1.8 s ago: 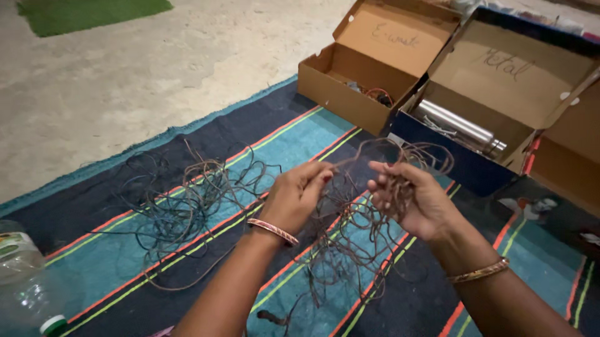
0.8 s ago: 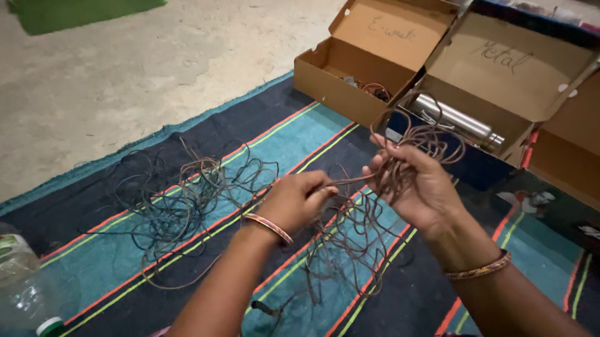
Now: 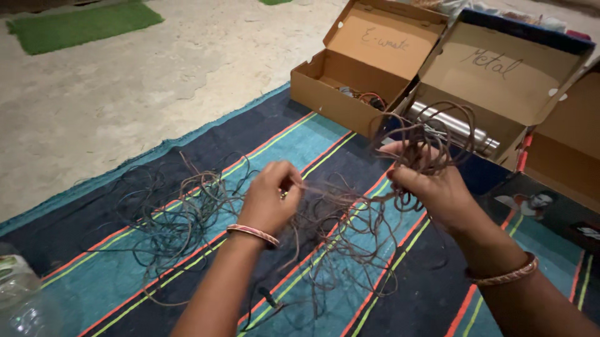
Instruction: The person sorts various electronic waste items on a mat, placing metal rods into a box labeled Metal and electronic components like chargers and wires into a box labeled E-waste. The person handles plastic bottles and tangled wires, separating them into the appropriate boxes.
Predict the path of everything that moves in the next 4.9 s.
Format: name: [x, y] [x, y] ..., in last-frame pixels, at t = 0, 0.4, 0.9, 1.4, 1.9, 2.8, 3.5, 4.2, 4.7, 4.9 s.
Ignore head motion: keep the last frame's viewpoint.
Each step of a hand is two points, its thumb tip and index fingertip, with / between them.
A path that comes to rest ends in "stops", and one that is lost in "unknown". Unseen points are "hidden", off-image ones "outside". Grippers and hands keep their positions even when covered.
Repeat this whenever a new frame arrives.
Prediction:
tangled brown wire bundle: [414, 161] [414, 156] [379, 186] [340, 216] [327, 214] [368, 189] [372, 192] [411, 175] [414, 165] [406, 169]
left hand: [298, 182]/[296, 181] [292, 169]/[293, 168] [286, 157]/[292, 159] [297, 161]/[301, 158] [298, 159]/[303, 156] [321, 176]/[325, 185] [332, 219]/[338, 170] [324, 205]/[320, 193] [290, 175]/[291, 180] [307, 172]/[311, 174]
right hand: [396, 173]/[388, 155] [393, 166]/[402, 158] [362, 207]/[367, 192] [336, 245]/[329, 217] [336, 234]/[343, 212] [350, 203]/[340, 187] [363, 172]/[366, 174] [397, 159]/[400, 163] [398, 159]/[399, 154] [385, 162]/[385, 159]

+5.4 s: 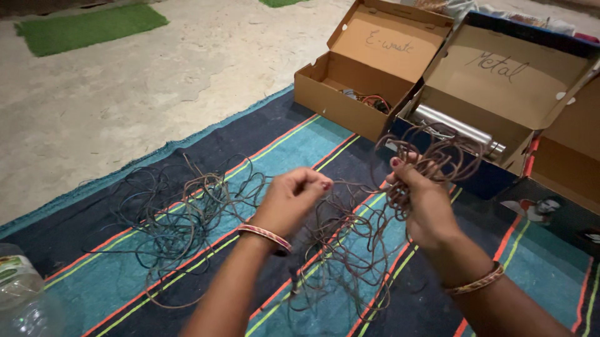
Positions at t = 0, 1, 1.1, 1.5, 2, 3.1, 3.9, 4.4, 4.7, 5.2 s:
tangled brown wire bundle: [417, 173] [356, 193] [359, 194] [363, 194] [369, 197] [393, 174] [358, 193] [349, 200] [364, 185] [398, 176]
left hand: [327, 184]/[327, 188] [324, 168]/[358, 173] [330, 171]/[360, 174] [343, 178]/[362, 171] [356, 187]/[347, 180] [306, 181]/[301, 195] [331, 190]/[331, 188] [327, 198]/[324, 195] [323, 207]/[324, 200] [325, 235]/[315, 198]
right hand: [398, 163]/[405, 157] [330, 213]/[342, 177] [333, 216]/[342, 177] [337, 205]/[338, 184] [332, 210]/[337, 178] [371, 189]/[384, 161] [332, 211]/[332, 182] [329, 219]/[325, 195] [347, 199]/[342, 173] [382, 177]/[384, 153]

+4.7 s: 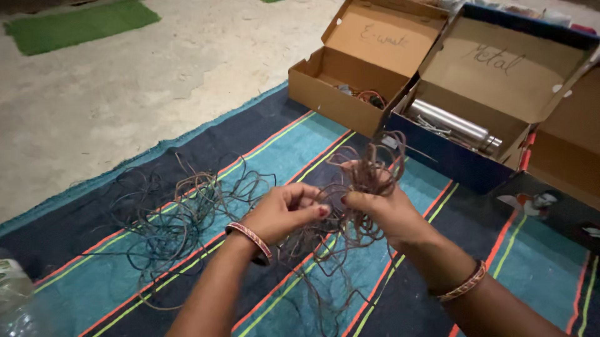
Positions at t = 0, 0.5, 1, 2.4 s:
tangled brown wire bundle: [364, 185] [398, 175] [379, 176] [360, 193]
left hand: [322, 208]/[323, 201] [324, 236]/[314, 198] [300, 170]/[306, 181] [333, 178]/[358, 160]
right hand: [347, 200]/[341, 173] [382, 177]/[384, 152] [360, 190]/[360, 158] [338, 207]/[346, 178]

